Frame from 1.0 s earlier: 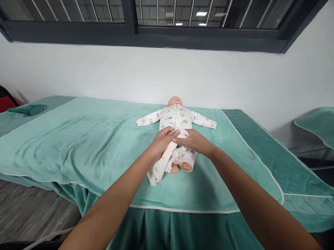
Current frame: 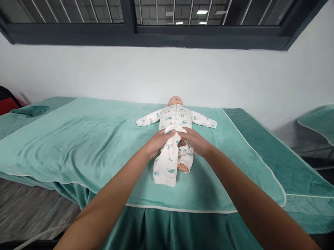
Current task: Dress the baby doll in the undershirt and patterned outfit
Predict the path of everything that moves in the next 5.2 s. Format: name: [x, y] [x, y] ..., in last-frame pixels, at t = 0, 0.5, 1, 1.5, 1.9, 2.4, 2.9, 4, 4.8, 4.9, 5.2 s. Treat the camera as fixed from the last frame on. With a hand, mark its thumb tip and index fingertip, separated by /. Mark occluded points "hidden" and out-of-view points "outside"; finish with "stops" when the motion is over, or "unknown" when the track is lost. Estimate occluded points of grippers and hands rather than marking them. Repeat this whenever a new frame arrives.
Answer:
white patterned baby pants: [172, 153] [171, 153] [171, 154] [173, 154] [174, 158] [172, 156] [176, 155] [179, 174] [175, 166] [175, 165] [171, 160]
left hand: [177, 130]/[178, 132] [176, 133]/[176, 130] [171, 129]/[174, 132] [169, 129]/[173, 132] [176, 139]/[178, 140] [170, 130]/[175, 134] [177, 144]/[178, 141] [167, 170]/[167, 169] [161, 150]/[161, 156] [161, 148]/[160, 154] [161, 138]/[159, 145]
right hand: [176, 132]/[178, 135] [174, 141]/[171, 137] [179, 141]/[176, 138] [172, 138]/[171, 138] [174, 132]/[170, 135] [168, 148]/[168, 145] [172, 138]/[171, 134] [178, 159]/[179, 157] [171, 156]/[171, 155] [172, 157]/[170, 154] [173, 157]/[170, 151]

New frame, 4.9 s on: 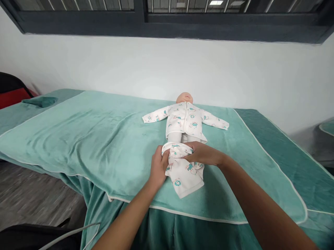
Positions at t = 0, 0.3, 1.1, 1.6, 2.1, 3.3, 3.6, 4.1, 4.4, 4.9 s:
white patterned baby pants: [183, 168] [179, 161] [179, 150] [179, 151] [183, 154] [185, 150] stops
left hand: [168, 148]/[167, 154] [169, 137]/[166, 145] [171, 125]/[168, 128] [168, 131]/[168, 133] [167, 135]/[168, 140] [170, 132]/[169, 133] [171, 129]/[171, 131] [180, 129]/[180, 127] [181, 133]/[184, 127] [180, 125]/[181, 124]
right hand: [181, 159]/[178, 156] [181, 159]/[178, 153] [184, 140]/[184, 141] [182, 142]/[183, 142] [192, 147]/[192, 143] [202, 131]/[202, 139] [205, 132]/[205, 138] [196, 134]/[196, 132] [197, 137]/[194, 133] [211, 130]/[211, 133]

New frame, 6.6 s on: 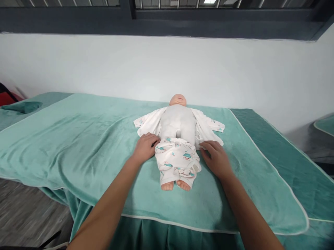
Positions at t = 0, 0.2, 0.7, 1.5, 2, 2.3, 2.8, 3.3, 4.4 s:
white patterned baby pants: [177, 160] [177, 160] [177, 160] [177, 160] [177, 155] [176, 154] [175, 154] [175, 154] [179, 150]
left hand: [159, 141]/[160, 145] [159, 141]/[157, 148] [160, 139]/[157, 146] [160, 141]/[156, 142] [160, 134]/[157, 136] [161, 128]/[157, 131] [166, 134]/[167, 126] [166, 133]/[167, 125] [173, 129]/[169, 130]
right hand: [201, 148]/[199, 146] [199, 148]/[198, 151] [199, 148]/[200, 151] [195, 149]/[198, 152] [195, 136]/[197, 140] [192, 136]/[193, 141] [188, 149]/[184, 144] [187, 142]/[185, 141] [197, 131]/[198, 128]

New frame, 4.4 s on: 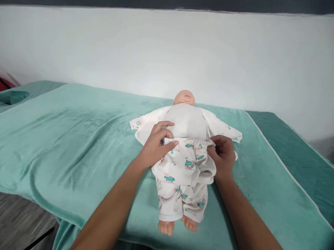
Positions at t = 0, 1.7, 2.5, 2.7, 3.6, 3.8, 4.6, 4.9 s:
left hand: [176, 141]/[172, 141] [171, 146]/[174, 131] [175, 138]/[177, 133] [175, 138]/[176, 132] [164, 132]/[164, 125] [164, 129]/[163, 125] [171, 133]/[168, 132] [169, 128]/[167, 128]
right hand: [209, 144]/[211, 139] [199, 146]/[197, 138] [198, 139]/[206, 132] [200, 136]/[204, 133] [203, 134]/[208, 131] [205, 133]/[209, 131] [205, 134]/[206, 129] [200, 137]/[204, 135]

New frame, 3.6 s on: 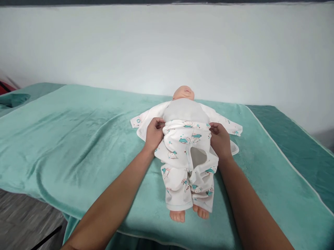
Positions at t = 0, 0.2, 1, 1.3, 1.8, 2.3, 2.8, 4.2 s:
white patterned baby pants: [187, 163] [187, 164] [187, 165] [186, 164] [187, 159] [187, 158] [187, 154] [185, 150]
left hand: [165, 128]/[165, 122] [165, 125]/[164, 121] [172, 129]/[169, 128] [170, 123]/[167, 124] [171, 111]/[170, 111] [171, 105]/[169, 108] [174, 104]/[172, 107] [167, 121]/[169, 108]
right hand: [204, 128]/[208, 126] [205, 128]/[209, 125] [205, 128]/[206, 123] [200, 131]/[205, 130] [198, 113]/[202, 115] [197, 108]/[199, 112] [193, 106]/[194, 109] [194, 120]/[192, 110]

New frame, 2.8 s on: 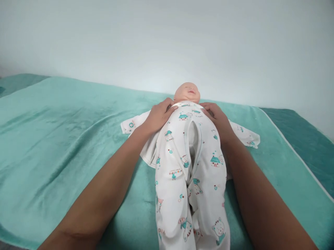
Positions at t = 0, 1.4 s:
white patterned baby pants: [191, 174] [188, 166]
left hand: [176, 106]/[173, 109] [166, 127]/[170, 111]
right hand: [201, 109]/[202, 114] [202, 129]/[199, 115]

